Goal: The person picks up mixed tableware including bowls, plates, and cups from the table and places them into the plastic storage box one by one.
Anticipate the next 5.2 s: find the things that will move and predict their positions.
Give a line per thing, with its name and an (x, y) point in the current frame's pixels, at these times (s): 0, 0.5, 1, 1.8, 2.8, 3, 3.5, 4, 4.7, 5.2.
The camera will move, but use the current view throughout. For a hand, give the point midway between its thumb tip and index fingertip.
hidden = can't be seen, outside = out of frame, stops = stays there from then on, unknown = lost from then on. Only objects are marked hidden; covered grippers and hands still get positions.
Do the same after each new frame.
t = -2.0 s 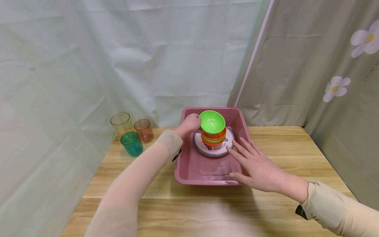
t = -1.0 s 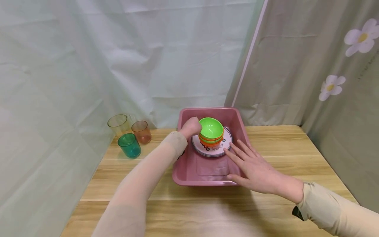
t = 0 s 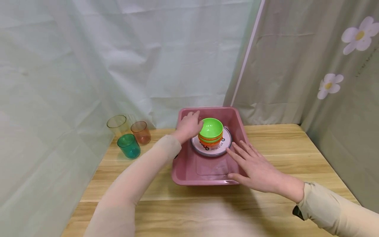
left hand: (195, 117) (193, 132) (187, 155) (187, 166) (131, 155) (126, 155) (110, 155) (112, 153) (122, 149) (123, 150)

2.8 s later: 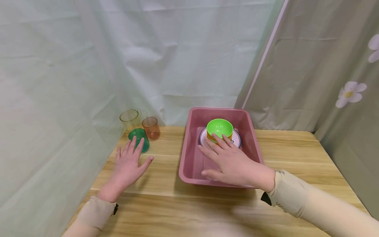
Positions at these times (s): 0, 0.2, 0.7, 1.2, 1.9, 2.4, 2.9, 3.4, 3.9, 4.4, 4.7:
teal transparent cup: (139, 138) (139, 138) (139, 138) (139, 138) (139, 140) (139, 139) (139, 139) (137, 140) (137, 139) (154, 135) hidden
left hand: (141, 148) (136, 149) (122, 147) (123, 145) (132, 142) (133, 143) (134, 146) (132, 145) (133, 144) (151, 140) unknown
right hand: (194, 159) (183, 160) (167, 161) (157, 160) stops

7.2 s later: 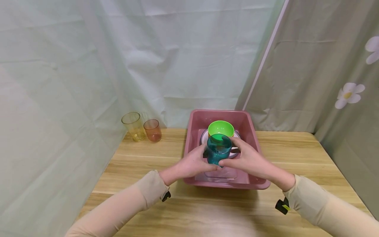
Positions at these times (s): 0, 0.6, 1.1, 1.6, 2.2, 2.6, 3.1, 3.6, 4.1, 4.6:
teal transparent cup: (219, 149) (219, 151) (217, 154) (213, 157) (202, 163) (202, 164) (200, 166) (200, 166) (202, 169) (202, 169)
left hand: (214, 158) (213, 160) (207, 159) (190, 165) (182, 167) unknown
right hand: (215, 151) (212, 153) (210, 154) (207, 158) (200, 167) (199, 169) (197, 170) (197, 166) (208, 156) (223, 166)

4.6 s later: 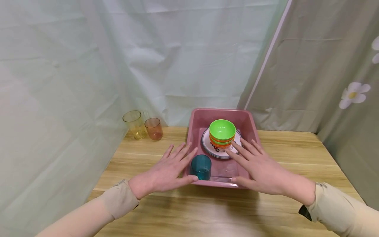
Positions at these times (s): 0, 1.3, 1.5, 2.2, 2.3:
left hand: (190, 163) (149, 139) (145, 137) (148, 130) unknown
right hand: (223, 166) (180, 163) (171, 163) unknown

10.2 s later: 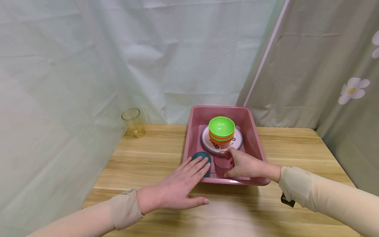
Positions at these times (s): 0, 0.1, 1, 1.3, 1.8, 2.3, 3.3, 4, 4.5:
right hand: (218, 166) (218, 167) (217, 167) (215, 167) (218, 166) (223, 155) (245, 166) (244, 166) (230, 163)

